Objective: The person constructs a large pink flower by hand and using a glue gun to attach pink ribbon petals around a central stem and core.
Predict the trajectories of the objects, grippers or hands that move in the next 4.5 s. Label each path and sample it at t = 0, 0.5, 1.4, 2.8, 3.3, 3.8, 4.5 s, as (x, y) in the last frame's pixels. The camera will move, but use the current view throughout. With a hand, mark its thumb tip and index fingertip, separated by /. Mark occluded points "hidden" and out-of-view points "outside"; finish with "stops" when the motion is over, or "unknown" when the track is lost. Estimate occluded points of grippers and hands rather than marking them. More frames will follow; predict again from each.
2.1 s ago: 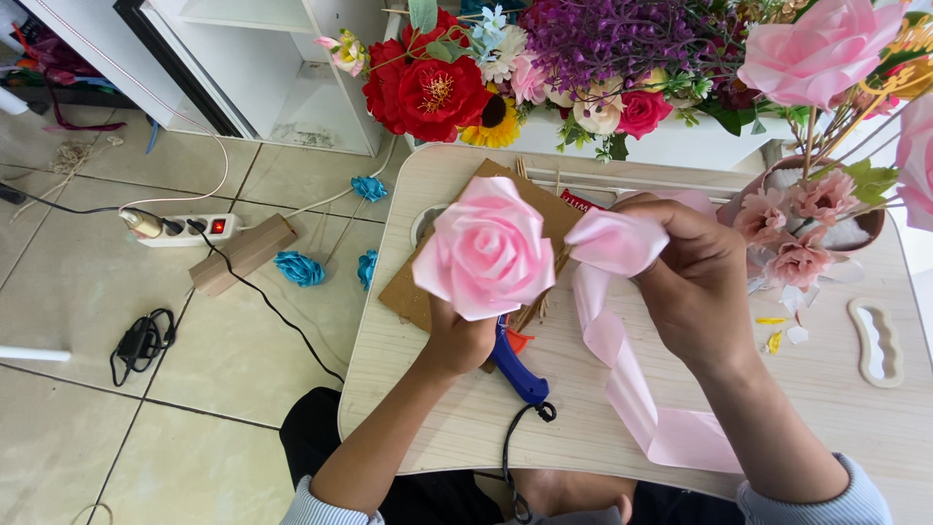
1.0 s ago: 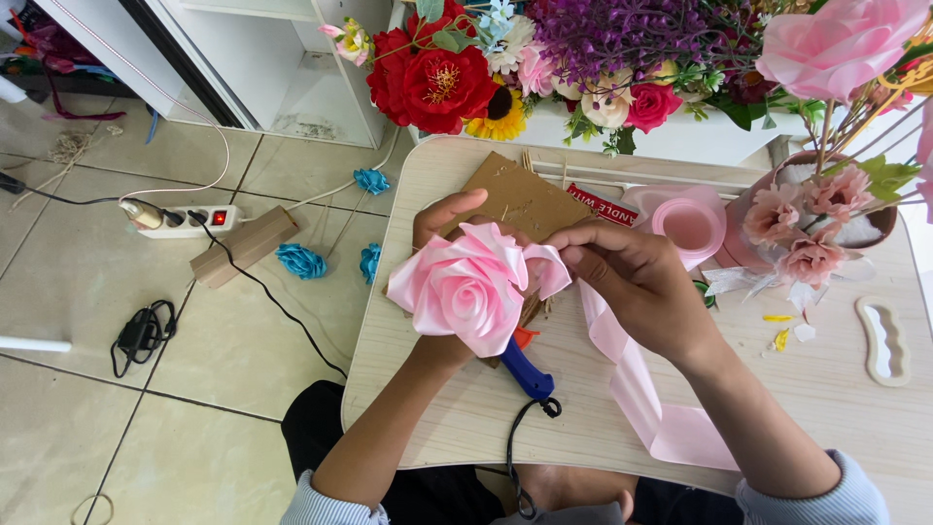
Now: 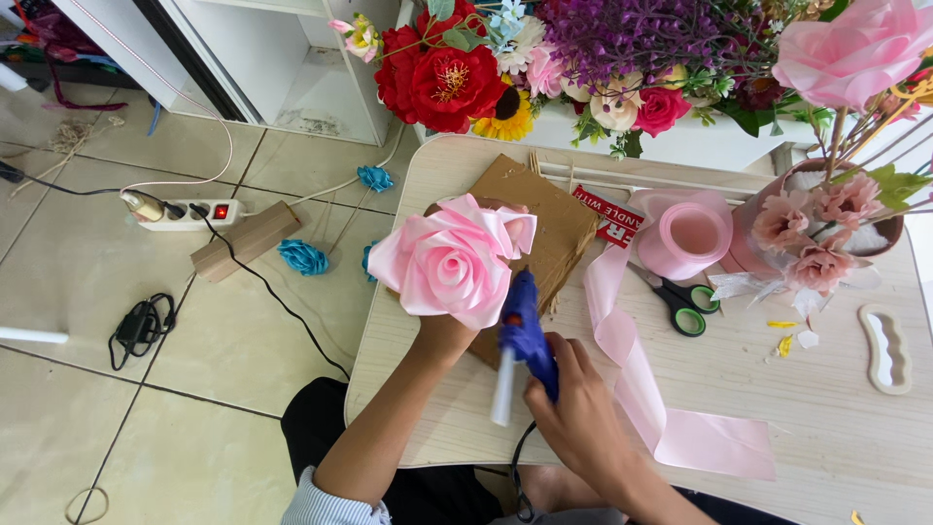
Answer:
pink ribbon rose on a stick: (449, 262) (460, 259) (482, 275) stops
blue hot glue gun: (526, 335) (597, 378) (603, 373) (610, 371) (612, 370) (605, 364) (603, 371)
left hand: (488, 227)/(498, 201) (496, 234)/(504, 207) (509, 245)/(513, 219) (527, 253)/(528, 226) (532, 257)/(531, 229) (536, 263)/(533, 235) (543, 268)/(539, 239)
right hand: (535, 381)/(539, 345) (570, 418)/(557, 380) (573, 410)/(556, 393) (578, 405)/(560, 391) (576, 402)/(561, 392) (572, 401)/(558, 393) (573, 410)/(561, 400)

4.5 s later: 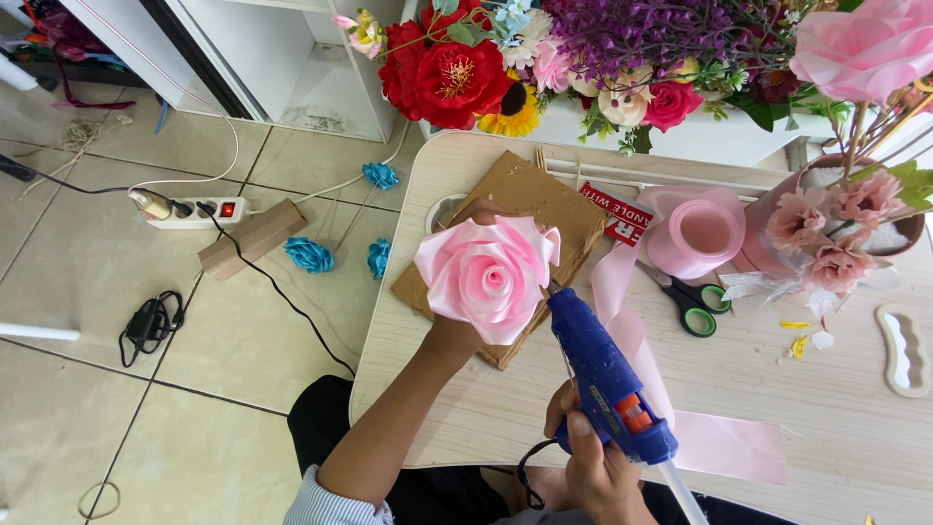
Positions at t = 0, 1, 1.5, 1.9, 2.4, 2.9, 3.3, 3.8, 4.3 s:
pink ribbon rose on a stick: (487, 276) (491, 275) (485, 272) (480, 276) (524, 307) (526, 300) (500, 286) (542, 305) (542, 306)
blue hot glue gun: (606, 375) (619, 373) (616, 349) (534, 347) (556, 387) stops
long pink ribbon strip: (639, 350) (639, 350) (639, 350) (639, 350) (630, 384) (620, 365) (606, 365) (606, 403) (616, 407)
left hand: (545, 268)/(542, 239) (557, 275)/(550, 246) (562, 279)/(555, 249) (560, 285)/(550, 254) (563, 320)/(556, 260) (577, 286)/(572, 231) (571, 281)/(557, 228) (572, 291)/(548, 232) (573, 284)/(559, 229)
right hand: (576, 414)/(564, 403) (584, 407)/(569, 397) (587, 387)/(590, 375) (541, 390)/(564, 349) (592, 295)/(585, 273) (641, 286)/(631, 276) (614, 296)/(619, 284) (587, 291)/(591, 280) (585, 294)/(588, 282)

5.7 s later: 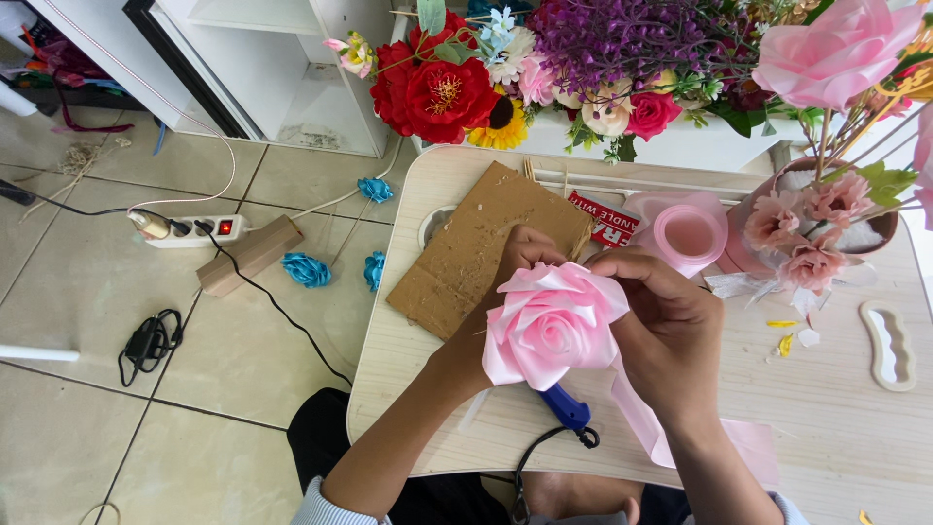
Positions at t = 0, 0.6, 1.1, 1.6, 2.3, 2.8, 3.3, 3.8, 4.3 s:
pink ribbon rose on a stick: (553, 324) (551, 317) (562, 279) (584, 283) (574, 293) (578, 296) (586, 280) (582, 275) (580, 263)
long pink ribbon strip: (634, 408) (634, 398) (633, 380) stops
left hand: (572, 290)/(557, 260) (568, 318)/(557, 271) (565, 292)/(555, 240) (554, 269)/(537, 284) (558, 282)/(541, 283) (560, 284)/(546, 285) (551, 272)/(544, 281) (527, 259)/(535, 272) (538, 260)/(529, 284)
right hand: (591, 289)/(590, 275) (591, 284)/(583, 276) (615, 272)/(606, 249) (607, 275)/(609, 264) (609, 287)/(611, 278) (607, 289)/(609, 279) (624, 275)/(618, 254) (661, 277)/(646, 244) (602, 291)/(605, 266)

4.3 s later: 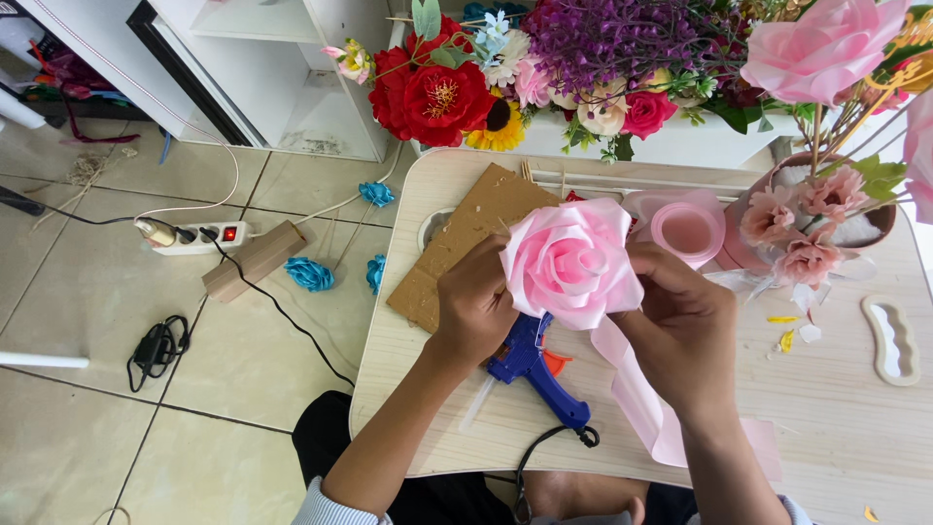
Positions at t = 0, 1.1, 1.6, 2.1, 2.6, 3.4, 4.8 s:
pink ribbon rose on a stick: (571, 262) (585, 259) (549, 271) (550, 275) (546, 279) (558, 269) (542, 283)
long pink ribbon strip: (631, 382) (627, 384) (622, 400) (620, 388) (618, 388) (624, 385) (622, 381)
left hand: (530, 260)/(521, 284) (533, 307)/(528, 192) (538, 269)/(546, 211) (537, 272)/(551, 217) (536, 273)/(557, 220) (523, 293)/(542, 204) (508, 298)/(545, 209)
right hand: (594, 290)/(595, 265) (627, 246)/(617, 231) (589, 260)/(592, 237) (577, 265)/(580, 234) (589, 262)/(583, 240) (602, 261)/(597, 233) (602, 291)/(603, 266)

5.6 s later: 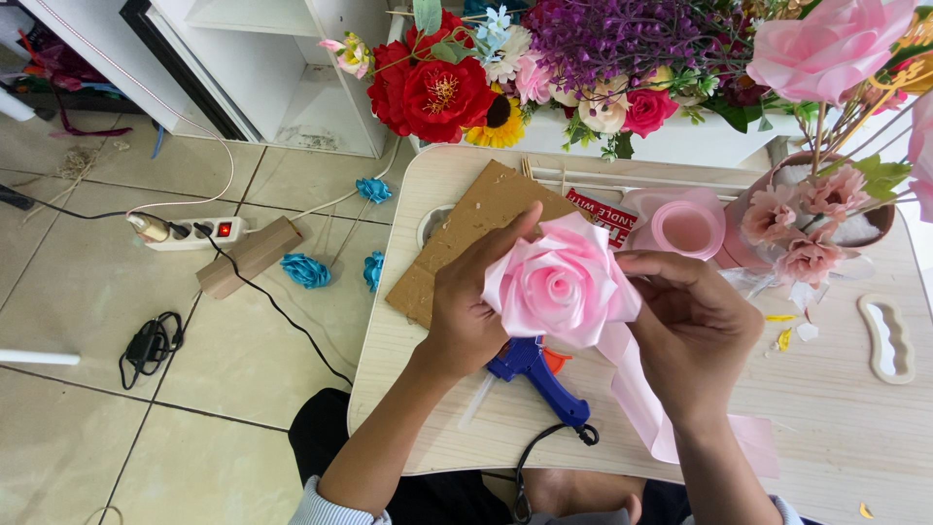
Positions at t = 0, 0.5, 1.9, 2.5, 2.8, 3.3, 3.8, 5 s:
pink ribbon rose on a stick: (560, 281) (576, 301) (576, 305) (575, 305) (573, 304) (571, 297) (576, 269) (577, 274)
left hand: (553, 286)/(531, 220) (555, 294)/(549, 246) (566, 299)/(553, 256) (561, 305)/(547, 257) (561, 306)/(549, 258) (559, 300)/(544, 253) (540, 263)/(542, 227) (544, 262)/(556, 230)
right hand: (609, 283)/(629, 261) (605, 291)/(634, 269) (609, 293)/(631, 290) (628, 297)/(640, 298) (626, 296)/(639, 297) (623, 305)/(636, 284) (621, 274)/(627, 233) (612, 268)/(609, 238)

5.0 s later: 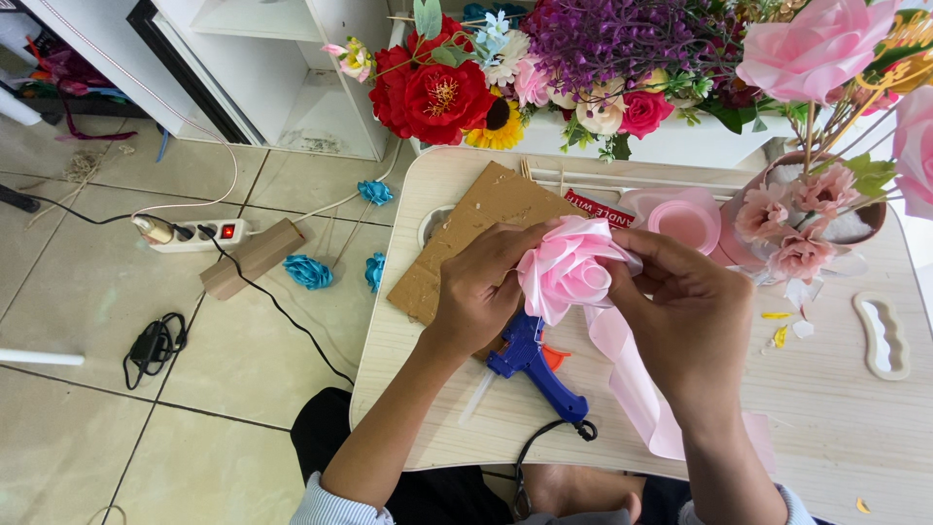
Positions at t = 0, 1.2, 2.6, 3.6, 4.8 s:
pink ribbon rose on a stick: (571, 268) (542, 243) (505, 200) (530, 269) (526, 258)
left hand: (540, 257)/(551, 225) (528, 254)/(508, 209) (528, 245)/(518, 224) (522, 270)/(496, 243) (527, 241)/(503, 239)
right hand: (606, 262)/(602, 233) (629, 263)/(625, 222) (546, 227)/(556, 215) (566, 257)/(571, 248) (604, 232)/(601, 238)

